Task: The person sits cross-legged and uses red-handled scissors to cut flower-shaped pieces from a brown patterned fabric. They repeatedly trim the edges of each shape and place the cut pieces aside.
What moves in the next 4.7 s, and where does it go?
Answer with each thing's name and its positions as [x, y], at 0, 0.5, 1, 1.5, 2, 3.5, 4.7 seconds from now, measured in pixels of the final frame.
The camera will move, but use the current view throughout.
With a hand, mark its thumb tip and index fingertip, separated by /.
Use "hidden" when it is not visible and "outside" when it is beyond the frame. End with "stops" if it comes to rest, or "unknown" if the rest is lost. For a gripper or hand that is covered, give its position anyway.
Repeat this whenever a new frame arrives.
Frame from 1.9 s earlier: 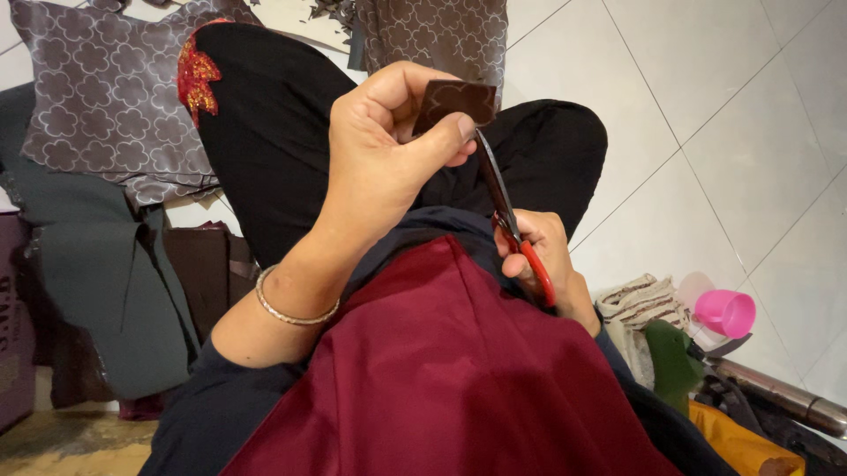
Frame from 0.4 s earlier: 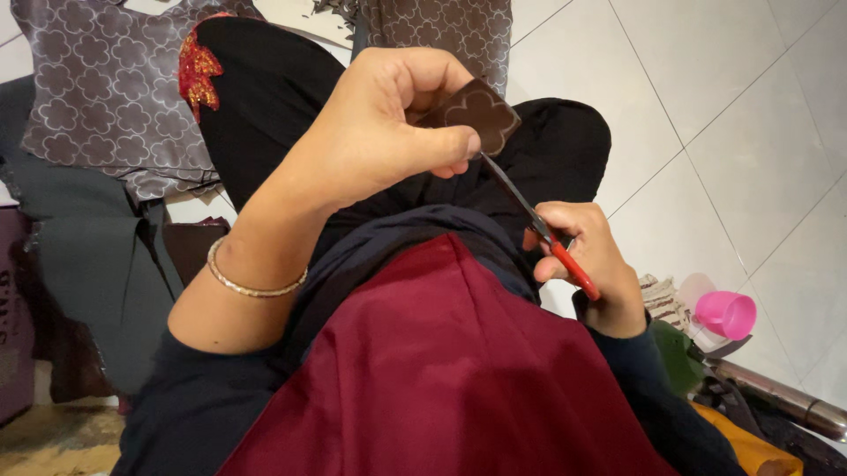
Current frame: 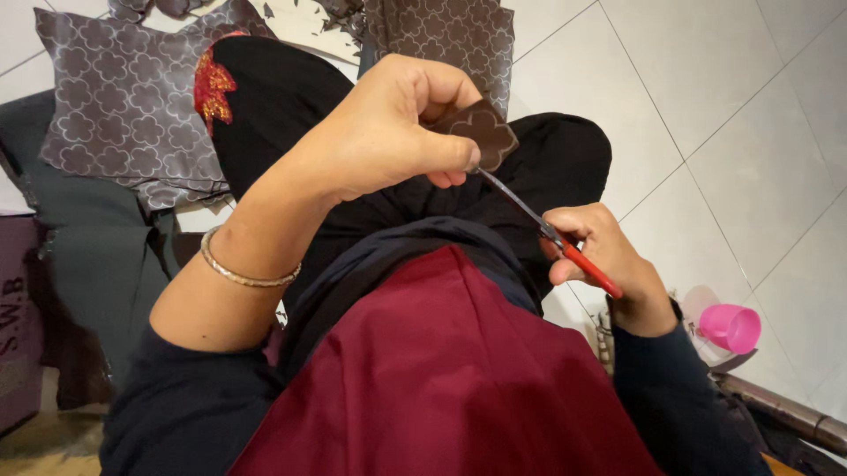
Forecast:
red-handled scissors: [551, 233] [557, 226] [556, 232] [555, 227] [556, 228] [550, 217] [665, 138]
small brown flower-patterned fabric piece: [480, 134] [482, 132] [487, 124] [484, 116] [485, 117] [479, 116] [552, 130]
left hand: [475, 153]/[480, 140] [477, 147]/[485, 135] [480, 141]/[489, 128] [480, 134]/[484, 119] [480, 133]/[481, 123] [473, 127]/[486, 117] [525, 174]/[527, 85]
right hand: [558, 282]/[569, 256] [584, 280]/[570, 254] [591, 265]/[556, 261] [588, 259]/[556, 257] [590, 256]/[555, 262] [549, 262]/[568, 242] [554, 152]/[588, 150]

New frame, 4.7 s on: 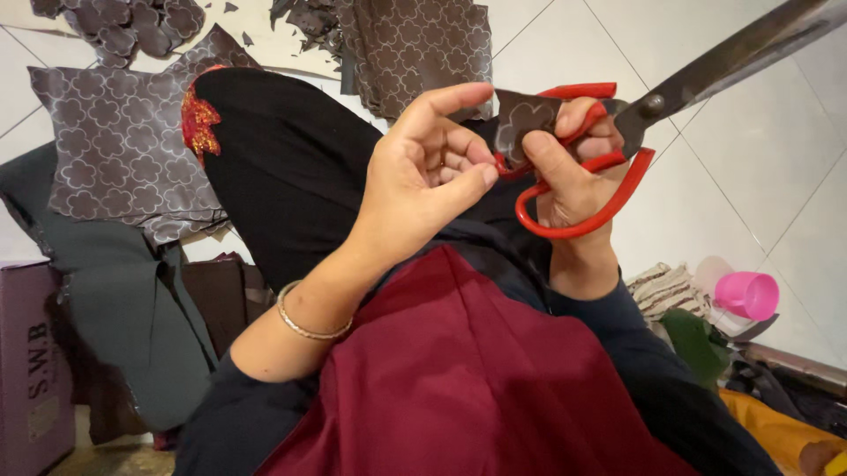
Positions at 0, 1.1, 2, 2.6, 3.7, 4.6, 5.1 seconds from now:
red-handled scissors: [635, 116] [624, 112] [621, 119] [617, 115] [536, 166] [554, 148] [543, 131]
small brown flower-patterned fabric piece: [524, 122] [506, 147] [516, 134] [462, 104] [439, 138] [460, 152] [446, 157]
left hand: [497, 169]/[489, 83] [477, 169]/[460, 83] [481, 158]/[452, 122] [448, 138]/[436, 103] [432, 123]/[419, 112] [471, 184]/[477, 177] [443, 148]/[423, 116]
right hand: [529, 143]/[562, 137] [515, 175]/[553, 134] [502, 155]/[552, 136] [527, 153]/[544, 128] [513, 197]/[505, 193] [493, 182]/[496, 164] [484, 170]/[486, 158]

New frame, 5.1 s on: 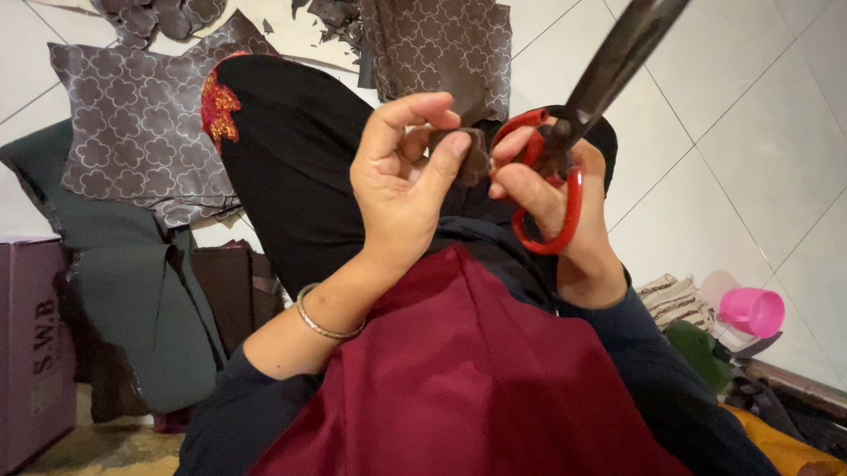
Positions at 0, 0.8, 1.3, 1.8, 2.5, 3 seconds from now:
red-handled scissors: [562, 134] [503, 191] [504, 204] stops
small brown flower-patterned fabric piece: [463, 155] [411, 110] [407, 116] [410, 118] stops
left hand: [461, 146]/[443, 112] [414, 109]/[407, 86] [419, 121]/[413, 95] [425, 126]/[415, 94] stops
right hand: [501, 170]/[503, 158] [479, 218]/[494, 206] [485, 240]/[504, 226] [489, 241]/[509, 232] [492, 247]/[518, 234] [486, 236]/[512, 234]

